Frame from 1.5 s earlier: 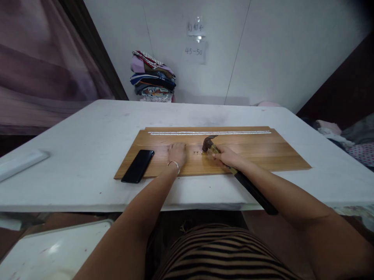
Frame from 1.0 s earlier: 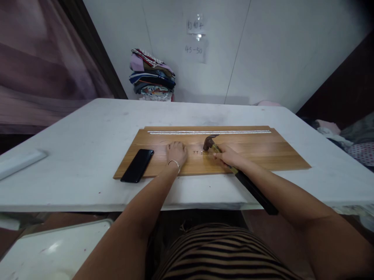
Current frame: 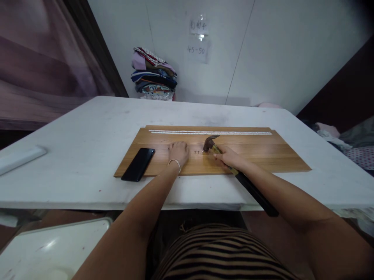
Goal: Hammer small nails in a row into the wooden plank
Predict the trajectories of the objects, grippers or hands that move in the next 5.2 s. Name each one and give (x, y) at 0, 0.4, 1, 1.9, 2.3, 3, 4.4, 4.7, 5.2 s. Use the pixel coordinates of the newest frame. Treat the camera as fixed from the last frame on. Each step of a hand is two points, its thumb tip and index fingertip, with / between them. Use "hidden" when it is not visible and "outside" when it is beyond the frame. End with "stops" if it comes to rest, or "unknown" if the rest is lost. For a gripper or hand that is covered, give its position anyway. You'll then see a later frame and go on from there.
left hand: (187, 147)/(187, 149) (187, 147)/(188, 150) (187, 147)/(188, 149) (188, 144)/(187, 148) (187, 146)/(188, 148) (191, 143)/(189, 150) (188, 144)/(189, 146) (187, 144)/(188, 148) (194, 143)/(196, 148)
right hand: (214, 157)/(214, 154) (214, 157)/(214, 155) (215, 157)/(215, 156) (214, 157)/(214, 155) (214, 157)/(215, 155) (214, 156)/(215, 155) (212, 157)/(214, 155) (212, 156)/(213, 155) (211, 153)/(209, 146)

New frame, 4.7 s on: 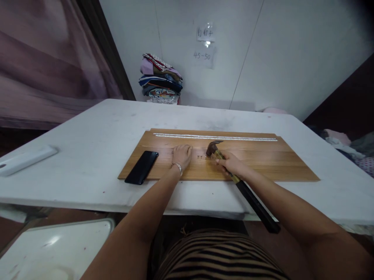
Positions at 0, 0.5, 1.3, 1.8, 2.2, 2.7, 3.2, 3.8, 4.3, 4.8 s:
claw hammer with yellow and black handle: (235, 178) (234, 176) (185, 165) (187, 159) (190, 161) (190, 162) (190, 162) (190, 160) (190, 160) hidden
left hand: (190, 148)/(191, 152) (197, 147)/(199, 153) (203, 136)/(203, 143) (204, 149)/(201, 154) (207, 154)/(206, 155) (206, 154)/(204, 157) stops
right hand: (215, 162)/(216, 161) (214, 159)/(212, 152) (240, 145)/(236, 137) (253, 151)/(251, 151) (253, 150)/(252, 151) (253, 150)/(252, 151) (254, 151)/(252, 150) stops

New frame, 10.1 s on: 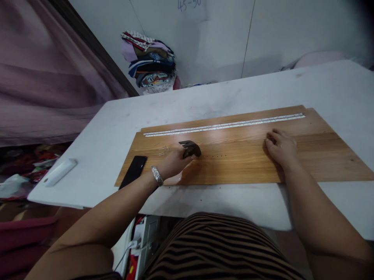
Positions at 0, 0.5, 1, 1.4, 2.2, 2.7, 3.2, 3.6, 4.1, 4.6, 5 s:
left hand: (194, 157)/(195, 155) (194, 157)/(196, 155) (193, 157)/(195, 156) (193, 157)/(194, 156) (193, 156)/(194, 155) (193, 156)/(192, 156) (190, 152)/(185, 154) (191, 156)/(190, 158) stops

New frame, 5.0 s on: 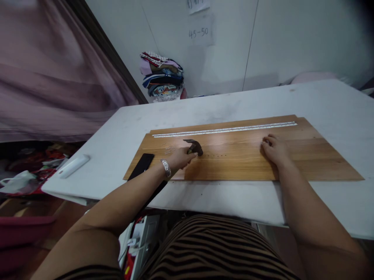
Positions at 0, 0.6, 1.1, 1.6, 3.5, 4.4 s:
claw hammer with yellow and black handle: (176, 162) (175, 161) (176, 161) (177, 161) (236, 164) (230, 168)
left hand: (198, 155)/(195, 157) (196, 154)/(194, 156) (197, 154)/(194, 155) (197, 154)/(194, 156) (210, 142)/(213, 144) (167, 154)/(169, 148)
right hand: (263, 142)/(260, 141) (263, 142)/(260, 141) (263, 143)/(260, 141) (262, 142)/(260, 141) (213, 146)/(213, 142) (213, 159)/(207, 151)

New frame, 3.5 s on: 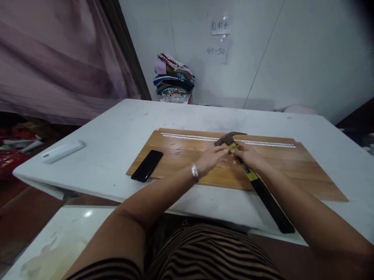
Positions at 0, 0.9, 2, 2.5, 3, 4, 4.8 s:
claw hammer with yellow and black handle: (250, 173) (241, 177) (242, 177) stops
left hand: (230, 149)/(230, 151) (175, 154)/(177, 149) (181, 147)/(184, 146) (180, 144)/(183, 142) (185, 150)/(184, 153) (187, 147)/(189, 148) (202, 148)/(199, 149)
right hand: (228, 153)/(228, 149) (224, 166)/(218, 158) stops

